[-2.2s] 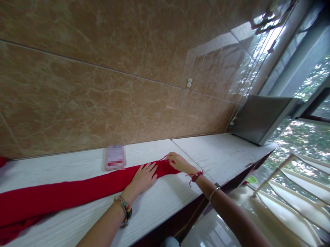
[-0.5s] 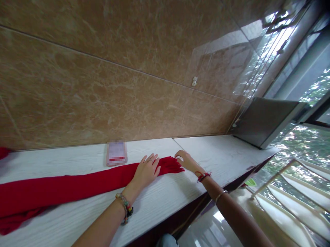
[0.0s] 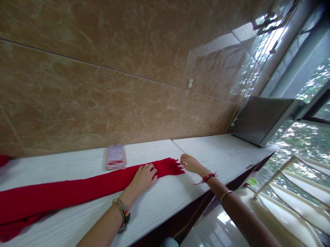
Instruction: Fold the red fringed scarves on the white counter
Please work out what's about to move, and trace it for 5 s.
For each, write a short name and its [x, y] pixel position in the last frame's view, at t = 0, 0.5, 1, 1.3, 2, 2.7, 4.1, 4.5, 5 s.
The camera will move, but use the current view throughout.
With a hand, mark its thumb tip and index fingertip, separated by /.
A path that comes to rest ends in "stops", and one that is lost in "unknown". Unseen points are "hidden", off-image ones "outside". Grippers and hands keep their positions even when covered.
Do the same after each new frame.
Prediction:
left hand: [156, 175]/[157, 173] [155, 174]/[156, 173] [155, 174]/[156, 173] [156, 174]/[156, 173] [156, 175]/[157, 173] [155, 177]/[156, 168] [154, 177]/[155, 168] [151, 175]/[148, 165] [152, 176]/[156, 168]
right hand: [182, 163]/[180, 165] [180, 164]/[178, 167] [177, 165]/[174, 167] [178, 165]/[173, 166] [174, 172]/[170, 175] [169, 174]/[164, 164] [180, 169]/[175, 154] [159, 169]/[156, 161] [172, 168]/[168, 166]

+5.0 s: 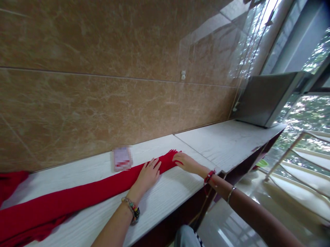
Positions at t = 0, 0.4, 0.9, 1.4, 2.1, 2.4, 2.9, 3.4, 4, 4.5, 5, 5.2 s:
red fringed scarf: [113, 185] [114, 184] [115, 184] [116, 184] [114, 185] [115, 185] [114, 186] [118, 181] [122, 181] stops
left hand: [158, 172]/[160, 163] [160, 174]/[163, 165] [159, 174]/[162, 165] [159, 174]/[162, 165] [159, 174]/[156, 163] [158, 177]/[153, 164] [128, 191]/[127, 178] [134, 173]/[135, 168] [128, 170]/[128, 170] [126, 167]/[127, 169] [129, 169]/[127, 169] [127, 175]/[123, 172]
right hand: [176, 161]/[172, 160] [190, 154]/[187, 154] [188, 156]/[183, 158] [170, 163]/[167, 155] [172, 154]/[169, 155] [161, 158]/[158, 153] [156, 168]/[152, 162] [164, 159]/[160, 157] [164, 155]/[162, 157] [163, 154]/[161, 156] [163, 156]/[162, 156] [166, 158]/[164, 157]

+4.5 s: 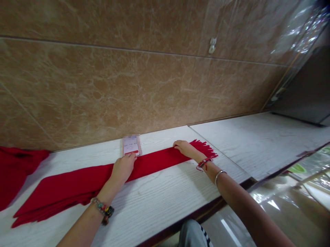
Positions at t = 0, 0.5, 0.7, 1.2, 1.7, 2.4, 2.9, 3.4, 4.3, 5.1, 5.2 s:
red fringed scarf: [131, 169] [131, 169] [131, 171] [130, 172] [125, 173] [126, 176] [129, 171] [130, 171] [133, 171] stops
left hand: [134, 158]/[135, 158] [137, 160]/[135, 158] [135, 166]/[131, 162] unknown
right hand: [175, 147]/[173, 149] [175, 148]/[173, 148] [178, 151]/[176, 150] [183, 153]/[180, 149] [185, 148]/[183, 147] [196, 159]/[190, 159] [195, 155]/[189, 155] [161, 169]/[156, 166] [162, 165]/[159, 165] [161, 167]/[164, 170] [161, 166]/[163, 169]

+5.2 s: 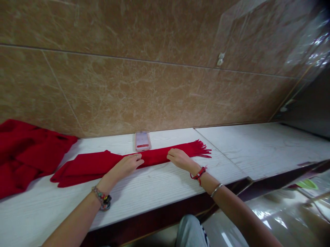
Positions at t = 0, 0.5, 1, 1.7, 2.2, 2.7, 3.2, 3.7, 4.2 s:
red fringed scarf: [145, 158] [145, 159] [143, 159] [140, 157] [138, 158] [139, 158] [138, 158] [138, 158] [142, 159]
left hand: [138, 163]/[141, 165] [135, 165]/[143, 165] [136, 165]/[140, 166] [169, 164]/[172, 155] [166, 163]/[171, 155] [167, 162]/[171, 157] [163, 161]/[165, 153] [163, 161]/[164, 152] [136, 164]/[138, 157]
right hand: [168, 158]/[170, 160] [170, 158]/[168, 161] [172, 157]/[167, 158] [191, 154]/[186, 153] [189, 150]/[190, 152] [196, 152]/[189, 150] [185, 151]/[182, 145] [174, 150]/[171, 143] [174, 151]/[172, 144]

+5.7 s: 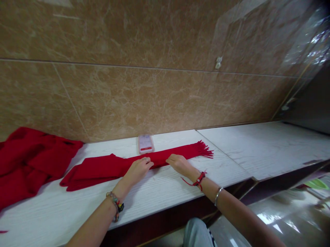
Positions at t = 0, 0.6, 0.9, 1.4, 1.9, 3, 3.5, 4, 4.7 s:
red fringed scarf: [144, 161] [142, 161] [142, 161] [145, 161] [144, 163] [156, 160] [145, 164] stops
left hand: [150, 166]/[151, 167] [149, 169]/[158, 168] [152, 165]/[158, 162] [150, 167]/[150, 158] [132, 162]/[131, 154] [105, 167]/[104, 162] [22, 178]/[27, 164] [129, 172]/[133, 163] [135, 167]/[139, 168]
right hand: [168, 163]/[167, 164] [177, 163]/[173, 164] [173, 157]/[169, 154] [185, 155]/[181, 149] [158, 162]/[156, 153] [177, 159]/[173, 152] [177, 159]/[173, 152] [169, 162]/[163, 156] [163, 164]/[159, 164]

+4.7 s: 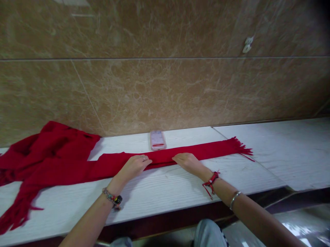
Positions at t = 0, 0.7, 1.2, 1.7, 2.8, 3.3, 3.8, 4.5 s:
left hand: [148, 163]/[151, 163] [138, 166]/[142, 166] [127, 169]/[131, 169] [120, 171]/[129, 171] [152, 163]/[157, 155] [148, 164]/[147, 155] [149, 165]/[153, 156] [156, 171]/[158, 161]
right hand: [175, 162]/[171, 161] [176, 163]/[174, 164] [176, 162]/[174, 163] [179, 163]/[175, 164] [164, 163]/[162, 151] [208, 149]/[202, 147] unknown

